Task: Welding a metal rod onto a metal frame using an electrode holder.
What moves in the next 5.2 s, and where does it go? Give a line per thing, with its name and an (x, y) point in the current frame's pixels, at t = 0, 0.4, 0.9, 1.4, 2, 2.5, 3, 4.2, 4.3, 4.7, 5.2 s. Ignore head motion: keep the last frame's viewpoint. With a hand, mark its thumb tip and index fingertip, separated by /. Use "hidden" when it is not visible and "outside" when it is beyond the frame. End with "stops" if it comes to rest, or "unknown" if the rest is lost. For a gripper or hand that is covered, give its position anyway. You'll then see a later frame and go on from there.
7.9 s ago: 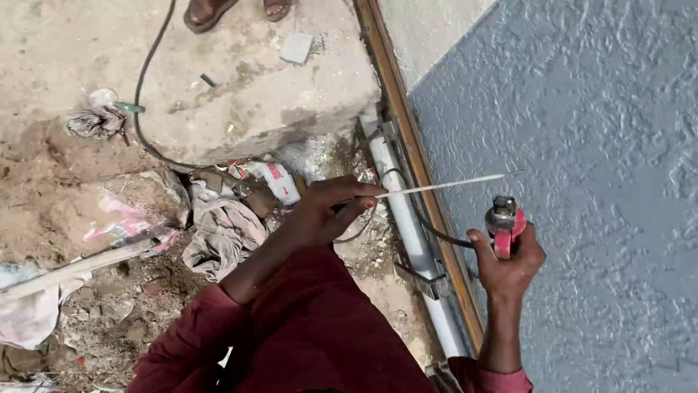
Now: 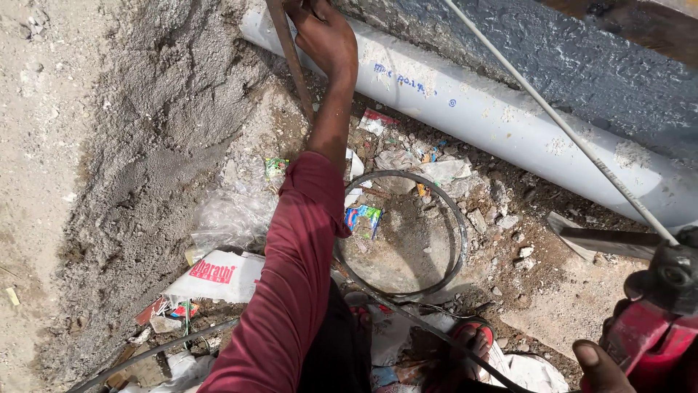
red electrode holder with cable: hidden (460, 184) (427, 159) (414, 154) (429, 160) (432, 153) (430, 151) (438, 150) (440, 149) (440, 149) (434, 150)
thin grey welding electrode: hidden (397, 68) (360, 37) (356, 39) (370, 52) (375, 52) (380, 55) (385, 52) (383, 49) (382, 47) (378, 44)
left hand: outside outside outside outside/(291, 2) outside/(291, 6) outside/(302, 2) outside (310, 3)/(306, 4) (310, 4)/(309, 12) (310, 3)/(315, 13) (309, 5)/(298, 2)

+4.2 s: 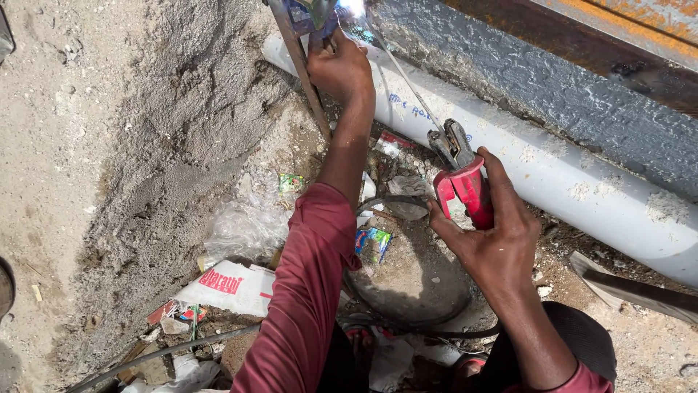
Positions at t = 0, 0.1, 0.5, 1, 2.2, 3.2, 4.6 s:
red electrode holder with cable: (461, 183) (463, 183) (464, 183) (457, 183) (539, 254) (549, 227) (495, 244)
thin grey welding electrode: (408, 82) (406, 80) (405, 77) (401, 74) (427, 100) (439, 98) (399, 115)
short metal rod piece: hidden hidden hidden hidden (336, 10) (323, 25) hidden
left hand: (336, 27)/(333, 26) (336, 27)/(336, 33) (337, 26)/(342, 35) (335, 28)/(325, 24) (325, 26)/(323, 25) (389, 121)/(372, 108) (451, 345)/(470, 308)
right hand: (434, 208)/(486, 151) (434, 209)/(485, 151) (436, 207)/(487, 149) (431, 207)/(478, 151) (500, 284)/(569, 213) (504, 275)/(580, 180) (461, 296)/(538, 187)

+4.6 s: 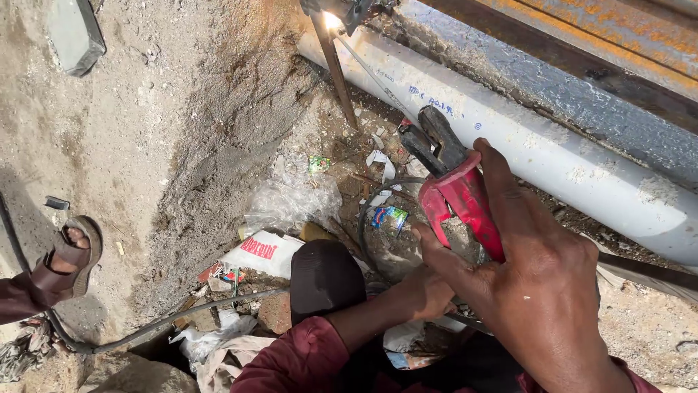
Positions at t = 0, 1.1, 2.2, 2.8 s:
red electrode holder with cable: (455, 191) (437, 139) (483, 125) (474, 121)
left hand: (450, 309)/(471, 277) (453, 305)/(442, 285) (446, 305)/(434, 283) (449, 304)/(439, 279)
right hand: (426, 236)/(493, 140) (416, 201)/(457, 110) (520, 206)/(539, 207) (462, 323)/(461, 314)

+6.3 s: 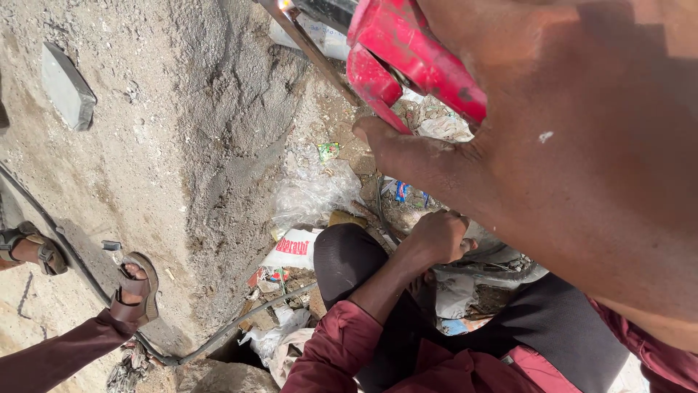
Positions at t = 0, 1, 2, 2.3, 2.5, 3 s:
red electrode holder with cable: hidden (461, 96) (432, 105) (436, 105) (507, 73) (379, 22)
thin grey welding electrode: hidden (337, 10) (316, 8) (318, 16) outside hidden
left hand: (475, 248)/(459, 231) (473, 245)/(457, 229) (474, 237)/(474, 213) (475, 242)/(471, 220) (481, 252)/(464, 235) (482, 262)/(464, 249)

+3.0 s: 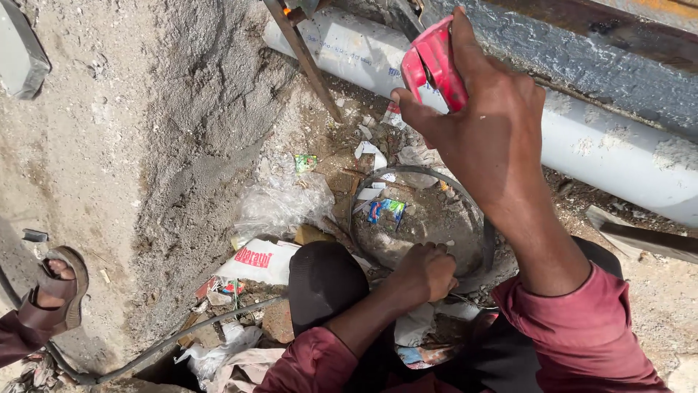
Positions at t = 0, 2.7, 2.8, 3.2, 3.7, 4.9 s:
red electrode holder with cable: (432, 60) hidden hidden (465, 34) (459, 6) (448, 14)
thin brown rod: hidden (337, 204) (348, 220) (362, 222) hidden hidden
thick rusty metal rod: (336, 231) (336, 231) (336, 231) (336, 231) (336, 231) (349, 215)
left hand: (456, 289)/(439, 276) (340, 235)/(341, 213) (357, 241)/(359, 227) (370, 225)/(366, 226) (372, 214)/(370, 219) (381, 215)/(377, 221)

